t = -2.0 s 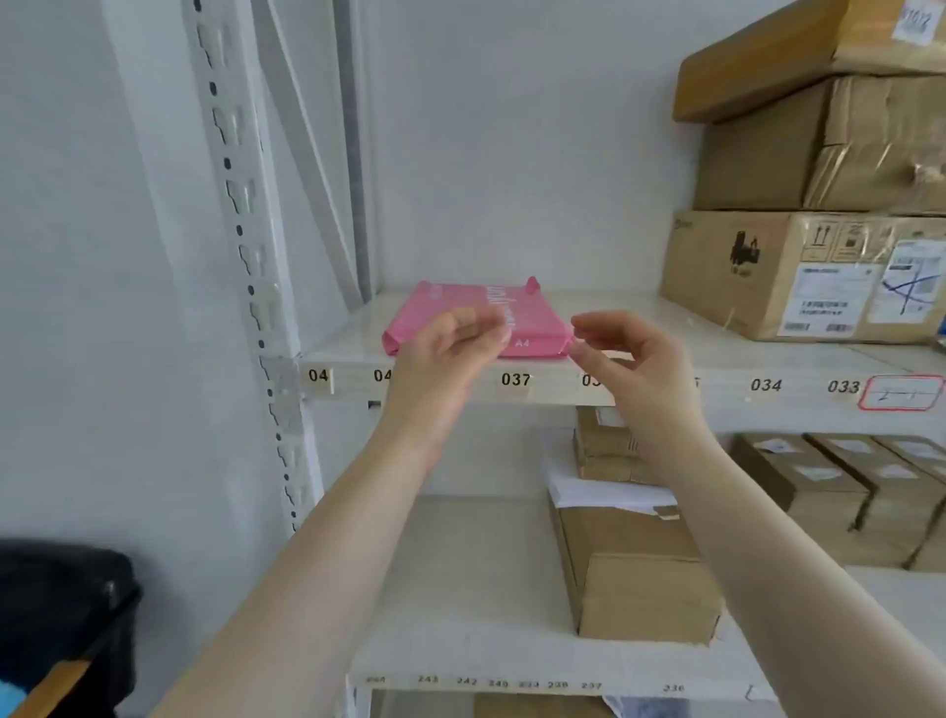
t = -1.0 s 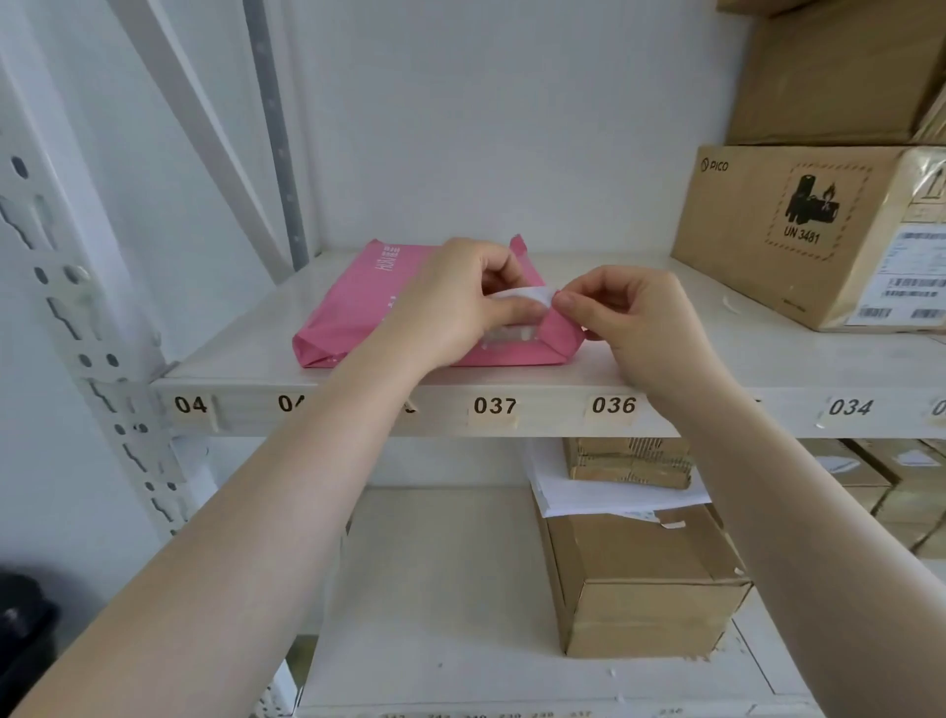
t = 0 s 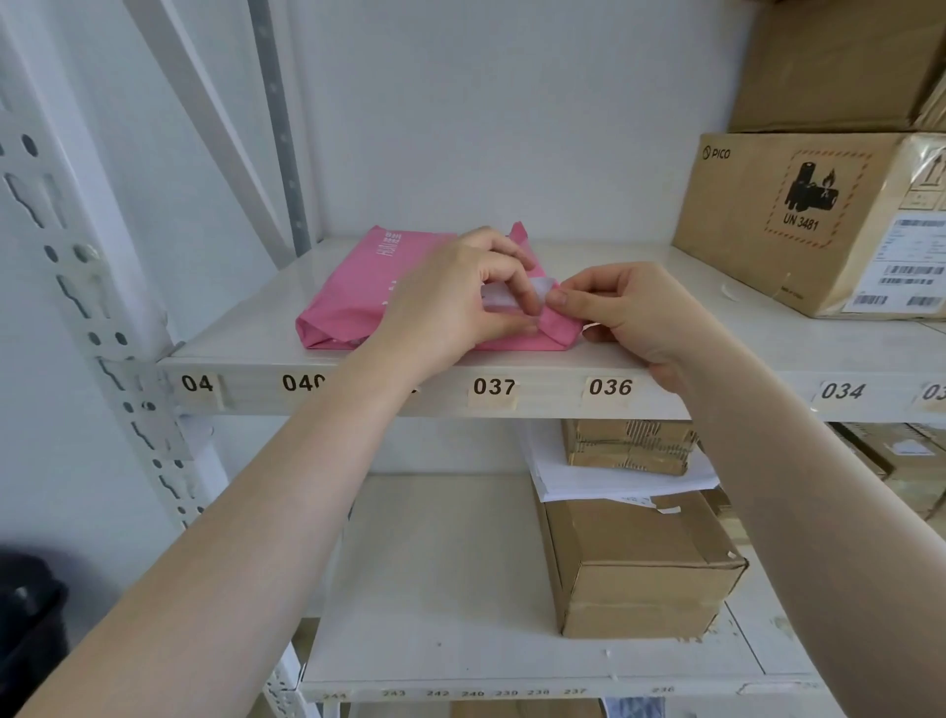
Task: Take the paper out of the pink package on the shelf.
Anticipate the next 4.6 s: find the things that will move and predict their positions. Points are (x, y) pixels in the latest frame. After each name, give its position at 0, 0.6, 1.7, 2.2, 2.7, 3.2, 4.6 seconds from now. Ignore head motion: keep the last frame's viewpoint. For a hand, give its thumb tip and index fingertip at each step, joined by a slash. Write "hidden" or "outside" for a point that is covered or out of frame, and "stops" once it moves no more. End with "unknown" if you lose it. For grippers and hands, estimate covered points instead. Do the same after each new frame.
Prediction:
left hand: (546, 321)/(538, 311) (536, 343)/(528, 333) (476, 327)/(479, 312) (473, 339)/(467, 343) (439, 347)/(439, 337) (436, 329)/(420, 331) (377, 345)/(391, 310)
right hand: (540, 298)/(547, 300) (533, 339)/(547, 312) (479, 304)/(498, 306) (475, 305)/(492, 302) (446, 301)/(459, 297) (427, 305)/(443, 300) (419, 293)/(457, 273)

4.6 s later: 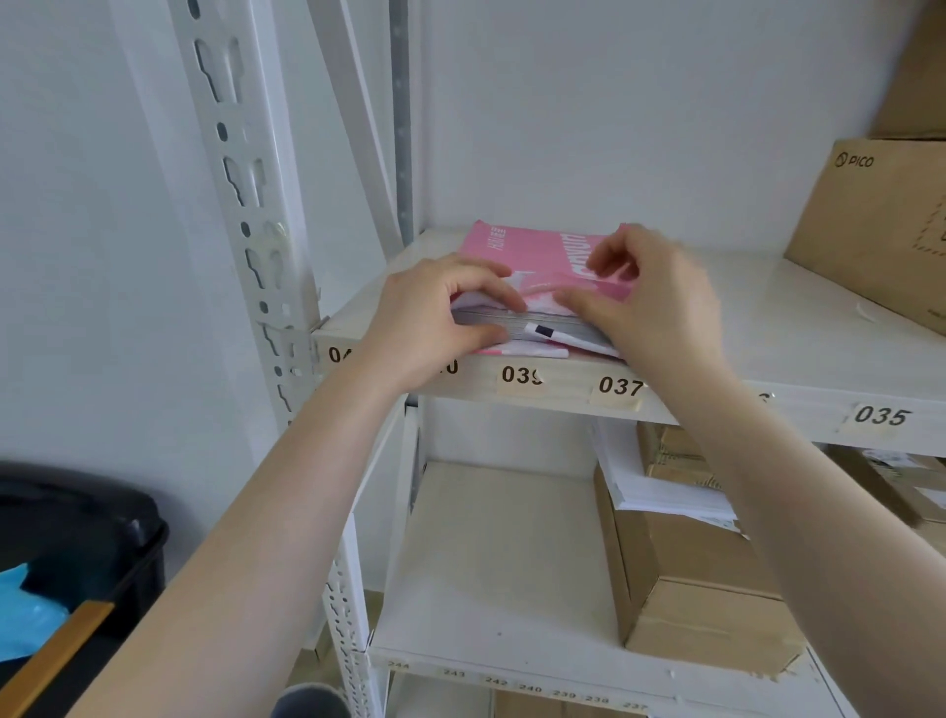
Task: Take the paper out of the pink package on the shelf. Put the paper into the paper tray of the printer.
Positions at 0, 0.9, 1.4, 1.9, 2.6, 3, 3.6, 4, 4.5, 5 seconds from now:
pink paper package: (544, 269) (554, 268) (559, 268) (560, 271) (574, 276) (569, 285) (569, 285) (569, 285) hidden hidden
stack of white paper: (529, 321) (529, 321) (529, 321) (560, 311) (584, 317) (612, 410) (616, 489) (581, 607) outside outside
left hand: (508, 335)/(525, 303) (537, 304)/(555, 290) (495, 275)/(547, 290) (549, 311)/(548, 301) (552, 303)/(533, 312) (525, 435)/(510, 447) (498, 435)/(504, 436) (469, 558)/(484, 549) outside outside
right hand: (556, 288)/(592, 271) (547, 327)/(607, 247) (550, 323)/(609, 251) (551, 330)/(607, 254) (609, 295)/(664, 247) (705, 414)/(648, 412) (683, 492)/(650, 493) (658, 531)/(635, 541) outside outside

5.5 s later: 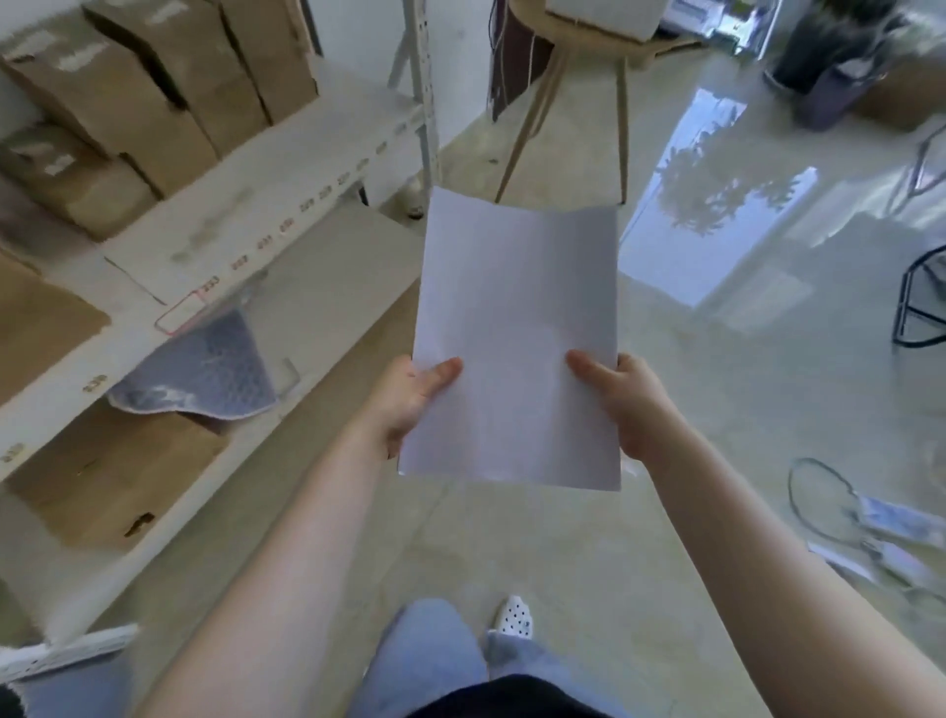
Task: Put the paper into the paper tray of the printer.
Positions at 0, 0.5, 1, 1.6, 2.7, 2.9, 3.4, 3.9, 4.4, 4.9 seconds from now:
stack of white paper: (516, 343) (689, 183) (826, 86) outside outside outside outside (711, 17) stops
left hand: (460, 364)/(469, 371) (648, 177)/(648, 187) (796, 72)/(794, 82) outside/(894, 5) outside outside outside/(760, 0) (722, 0)/(708, 32) (712, 13)/(698, 47) (715, 22)/(703, 34)
right hand: (568, 355)/(567, 365) (732, 194)/(723, 203) (860, 99)/(848, 107) outside outside outside outside outside (728, 2)/outside (728, 2)/outside

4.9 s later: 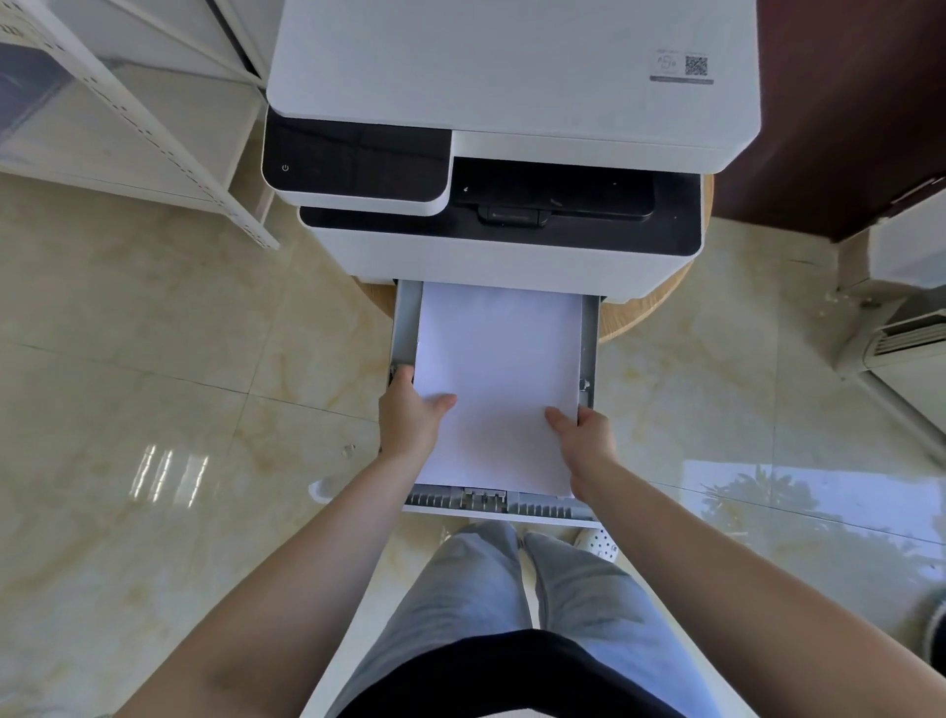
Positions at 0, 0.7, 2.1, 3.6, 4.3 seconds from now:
left hand: (453, 393)/(422, 381) (449, 392)/(415, 365) (487, 475)/(417, 365) (395, 426)/(388, 421) (400, 426)/(394, 440)
right hand: (550, 409)/(549, 414) (550, 412)/(563, 420) (501, 480)/(583, 387) (584, 448)/(582, 436) (575, 447)/(576, 445)

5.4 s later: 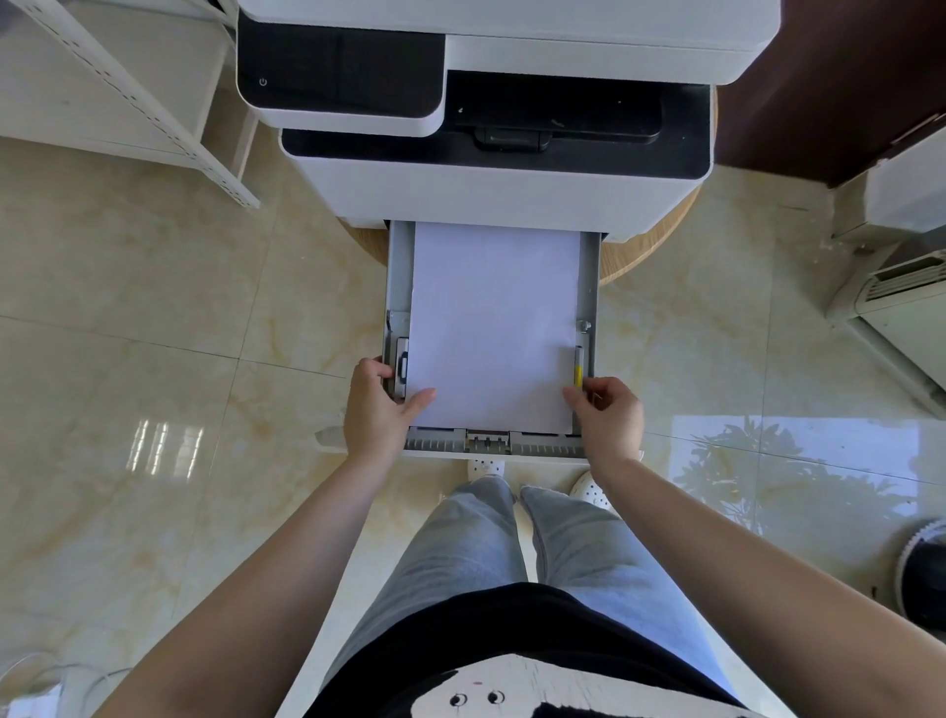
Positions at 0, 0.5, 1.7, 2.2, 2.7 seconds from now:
stack of white paper: (494, 326) (494, 325) (496, 247) stops
gray printer paper tray: (491, 340) (491, 340) (490, 342) (491, 280) (492, 241)
left hand: (433, 388)/(389, 374) (453, 425)/(371, 326) (452, 450)/(452, 443) (461, 330)/(465, 336) (465, 248)/(466, 256)
right hand: (565, 389)/(579, 388) (531, 427)/(600, 365) (532, 454)/(539, 450) (534, 335)/(528, 338) (526, 254)/(529, 265)

